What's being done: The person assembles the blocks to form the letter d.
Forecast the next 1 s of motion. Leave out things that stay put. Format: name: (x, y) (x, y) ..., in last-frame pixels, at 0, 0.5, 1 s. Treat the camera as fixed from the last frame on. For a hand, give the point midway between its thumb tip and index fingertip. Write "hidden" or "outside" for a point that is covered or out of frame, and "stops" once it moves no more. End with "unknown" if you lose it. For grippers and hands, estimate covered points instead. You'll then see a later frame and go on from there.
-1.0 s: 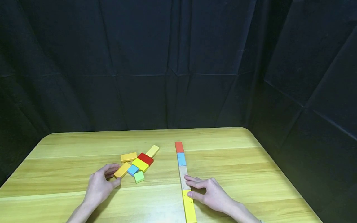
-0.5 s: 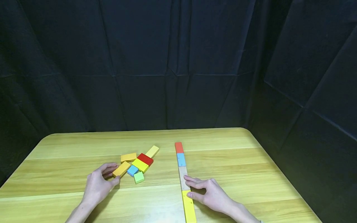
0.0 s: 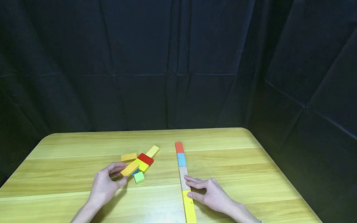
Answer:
orange rectangular block: (129, 169) (157, 171) (166, 171)
left hand: (137, 168) (162, 170) (171, 169)

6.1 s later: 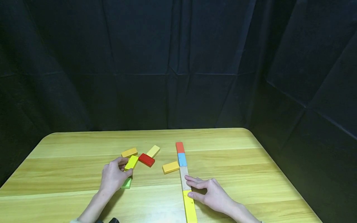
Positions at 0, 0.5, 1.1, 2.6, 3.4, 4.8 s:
bright yellow rectangular block: (132, 163) (131, 163) (142, 166) (155, 174) stops
left hand: (139, 163) (138, 162) (148, 166) (160, 173) (160, 173) (153, 165)

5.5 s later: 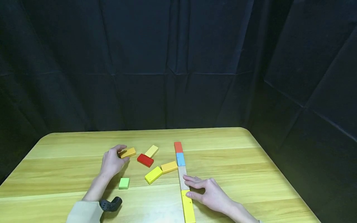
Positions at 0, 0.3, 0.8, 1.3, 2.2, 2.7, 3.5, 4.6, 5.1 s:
orange rectangular block: (128, 153) (128, 153) (129, 153) (128, 153) (134, 167) (139, 178) (140, 187) (143, 191) (142, 191)
left hand: (136, 150) (136, 151) (135, 151) (136, 152) (142, 166) (147, 176) (149, 186) (151, 189) (151, 190)

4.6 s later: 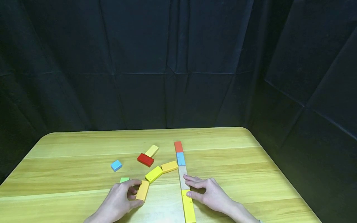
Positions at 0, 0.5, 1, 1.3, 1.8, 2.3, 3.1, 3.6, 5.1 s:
left hand: (151, 189) (151, 190) (151, 190) (151, 190) (151, 190) (151, 190) (151, 182) (151, 166) (153, 157)

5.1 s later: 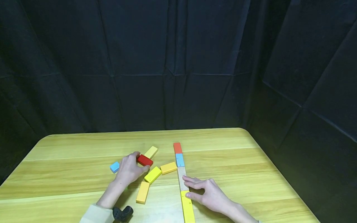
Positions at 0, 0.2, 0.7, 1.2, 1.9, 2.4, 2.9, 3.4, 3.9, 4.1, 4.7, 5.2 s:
dark red rectangular block: (145, 160) (144, 161) (139, 166) (141, 183) (145, 199) (147, 212) (143, 217) stops
left hand: (152, 158) (151, 158) (146, 164) (149, 181) (153, 197) (156, 209) (154, 213) (152, 211) stops

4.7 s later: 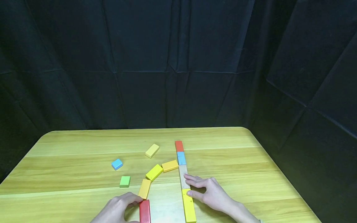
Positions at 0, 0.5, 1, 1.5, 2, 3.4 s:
left hand: (153, 207) (153, 207) (153, 207) (152, 204) (152, 180) (159, 148)

